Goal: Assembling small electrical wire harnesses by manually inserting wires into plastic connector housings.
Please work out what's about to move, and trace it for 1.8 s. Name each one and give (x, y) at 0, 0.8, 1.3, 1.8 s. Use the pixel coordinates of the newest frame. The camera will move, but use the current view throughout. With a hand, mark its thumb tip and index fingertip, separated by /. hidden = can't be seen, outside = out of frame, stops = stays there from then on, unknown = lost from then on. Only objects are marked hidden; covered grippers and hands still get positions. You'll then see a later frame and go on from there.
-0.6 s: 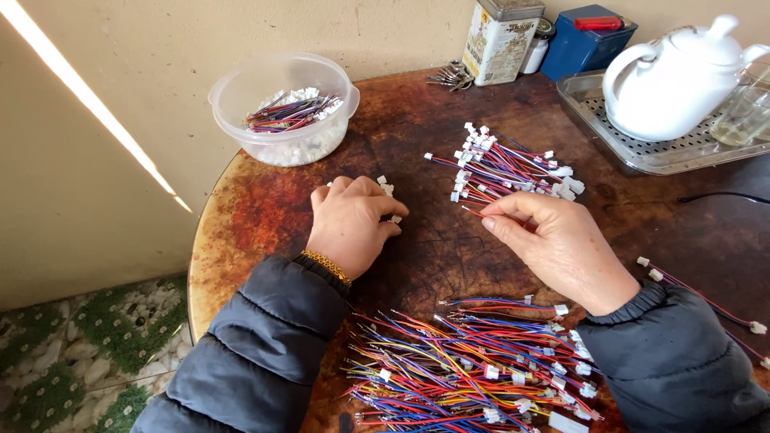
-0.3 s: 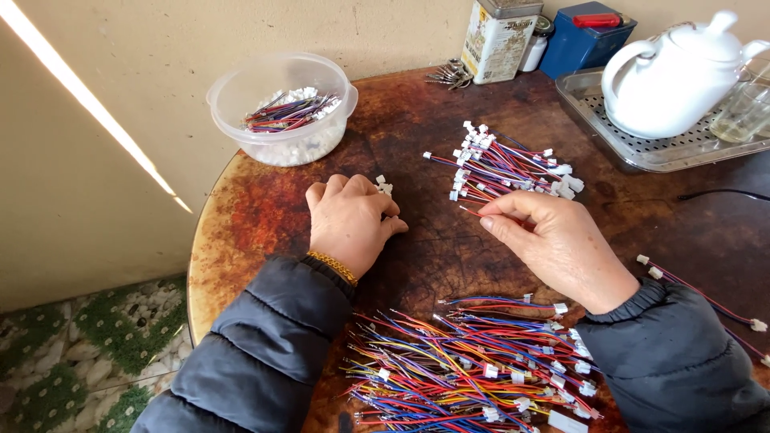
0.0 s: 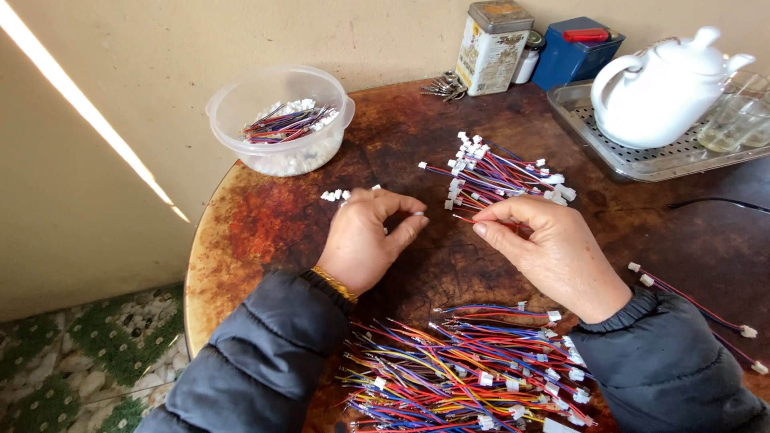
thin red wire lead: (468, 220) (461, 232) (459, 234) (476, 227)
small white plastic connector housing: (419, 214) (443, 232) (448, 238) (464, 226)
left hand: (423, 220)/(423, 212) (438, 224)/(453, 222) (446, 231)/(456, 226) (375, 204)/(382, 198)
right hand: (483, 227)/(475, 219) (475, 234)/(471, 234) (471, 237)/(467, 234) (487, 235)/(485, 230)

